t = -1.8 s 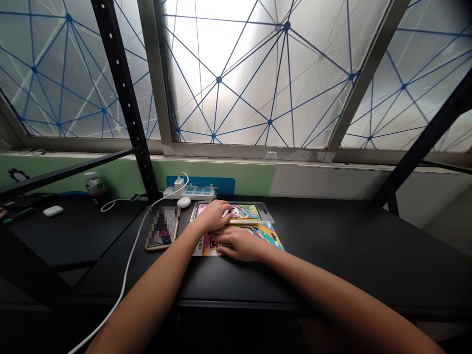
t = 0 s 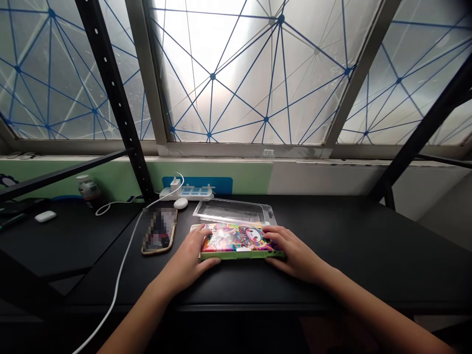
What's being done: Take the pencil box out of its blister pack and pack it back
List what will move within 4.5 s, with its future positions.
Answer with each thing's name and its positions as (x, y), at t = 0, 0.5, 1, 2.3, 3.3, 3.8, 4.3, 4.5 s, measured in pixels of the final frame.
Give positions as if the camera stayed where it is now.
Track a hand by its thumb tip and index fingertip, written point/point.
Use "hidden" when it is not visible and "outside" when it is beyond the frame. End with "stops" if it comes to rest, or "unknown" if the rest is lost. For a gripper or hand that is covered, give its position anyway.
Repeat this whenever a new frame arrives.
colorful cartoon pencil box with green interior: (242, 242) (243, 239) (246, 243) (240, 237) (240, 239) (244, 241) (246, 213) (238, 195)
left hand: (217, 258)/(214, 232) (217, 258)/(204, 216) (219, 260)/(203, 217) (218, 249)/(208, 219) (213, 245)/(208, 228) unknown
right hand: (272, 257)/(263, 239) (268, 247)/(261, 230) (277, 218)/(267, 222) (245, 230)/(246, 228) (274, 266)/(265, 243) (280, 244)/(273, 227) (273, 228)/(273, 205) (261, 207)/(261, 190)

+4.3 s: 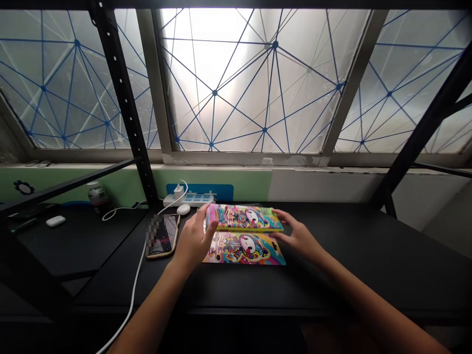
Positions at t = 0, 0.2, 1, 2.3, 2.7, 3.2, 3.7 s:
colorful cartoon pencil box with green interior: (244, 218) (237, 201) (232, 215) (223, 229) (226, 231) stops
colorful printed backing card: (239, 248) (239, 248) (240, 244) (288, 230) (299, 234) (301, 233) (291, 235)
clear plastic blister tray: (233, 219) (233, 219) (233, 216) (225, 229) (228, 231) stops
left hand: (216, 219)/(210, 204) (220, 204)/(211, 193) (234, 210)/(225, 202) (239, 221)/(236, 215) (243, 228)/(242, 219) (241, 227)/(240, 218) (245, 227)/(243, 216)
right hand: (270, 232)/(270, 210) (259, 213)/(260, 196) (236, 249)/(231, 237) (267, 217)/(270, 219) (269, 221)/(273, 226) (274, 219)/(278, 222) (263, 219)/(267, 223)

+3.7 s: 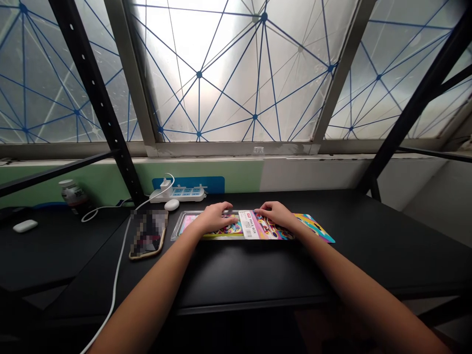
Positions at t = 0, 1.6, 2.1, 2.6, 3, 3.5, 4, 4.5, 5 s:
colorful cartoon pencil box with green interior: (217, 226) hidden hidden hidden hidden (229, 208) (227, 221) (231, 219) (233, 214)
colorful printed backing card: (284, 226) (243, 224) (242, 224) (239, 225) (237, 217) (235, 219) (230, 232) (235, 233) (237, 227)
clear plastic blister tray: (218, 226) (238, 236) (241, 236) (238, 228) (236, 220) (233, 210) (228, 221) (232, 220) (234, 216)
left hand: (237, 220)/(234, 208) (224, 208)/(221, 210) unknown
right hand: (255, 210)/(260, 215) (239, 214)/(244, 210) (239, 215)/(244, 215) (236, 216)/(243, 216) (235, 205)/(240, 203) (232, 212)/(235, 210) (231, 232)/(233, 233) (239, 237)/(235, 211) (237, 226)/(242, 206)

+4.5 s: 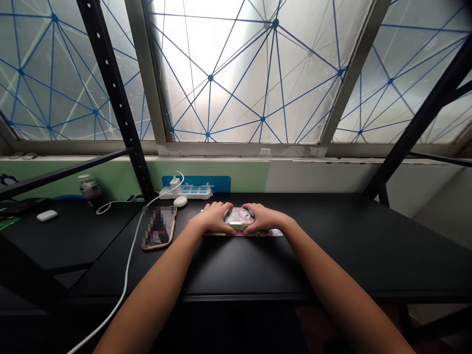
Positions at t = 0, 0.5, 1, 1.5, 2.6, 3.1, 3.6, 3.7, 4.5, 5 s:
colorful printed backing card: (241, 230) (244, 224) (240, 204) (238, 215) (267, 215) (286, 217) (305, 225) (314, 227) (244, 247) (242, 250)
clear plastic blister tray: (239, 218) (243, 214) (239, 209) hidden (230, 218) (228, 214) (229, 214) (229, 214) (233, 212) (234, 214)
left hand: (236, 235)/(234, 210) (239, 232)/(238, 206) (233, 216)/(231, 205) (240, 230)/(234, 206) (237, 216)/(231, 203) stops
right hand: (245, 235)/(241, 209) (243, 223)/(248, 205) (241, 216)/(241, 205) (237, 232)/(233, 212) (237, 236)/(233, 211) (253, 232)/(250, 211) (278, 226)/(263, 214) (286, 226)/(268, 213) (202, 258)/(199, 246) (214, 273)/(199, 262)

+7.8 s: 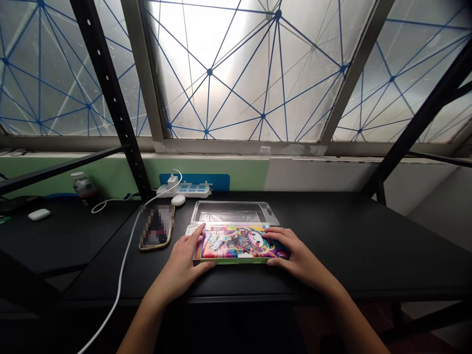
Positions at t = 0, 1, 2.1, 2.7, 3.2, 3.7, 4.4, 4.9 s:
left hand: (211, 259)/(204, 226) (210, 264)/(201, 222) (211, 247)/(209, 249) (208, 252)/(200, 223) (209, 257)/(206, 238) (205, 253)/(197, 220) (198, 238)/(204, 235) (201, 247)/(199, 228)
right hand: (269, 259)/(263, 237) (275, 221)/(272, 213) (275, 237)/(278, 244) (274, 236)/(278, 246) (274, 237)/(270, 228) (234, 229)/(234, 231) (245, 249)/(248, 247) (274, 264)/(270, 227)

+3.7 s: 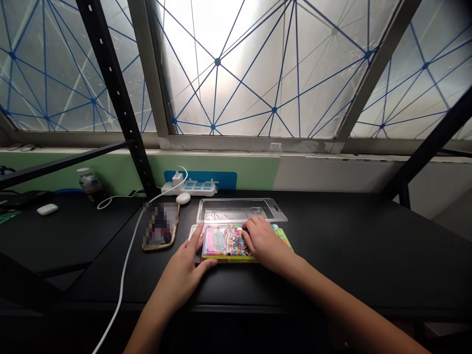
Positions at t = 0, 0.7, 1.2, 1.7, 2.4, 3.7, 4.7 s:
colorful cartoon pencil box with green interior: (246, 243) (245, 247) (247, 249) (247, 245) (242, 199) (235, 210) (232, 210)
colorful printed backing card: (240, 244) (240, 244) (240, 244) (240, 244) (240, 244) (253, 245) (260, 247)
left hand: (211, 258)/(203, 221) (204, 242)/(210, 237) (207, 251)/(205, 230) (201, 251)/(200, 224) (223, 207)/(214, 191) (244, 215)/(240, 203) (238, 211)/(236, 203)
right hand: (242, 232)/(242, 234) (257, 257)/(259, 254) (288, 273)/(282, 231) (289, 256)/(283, 230) (269, 211)/(267, 194) (250, 275)/(237, 237) (260, 237)/(269, 239)

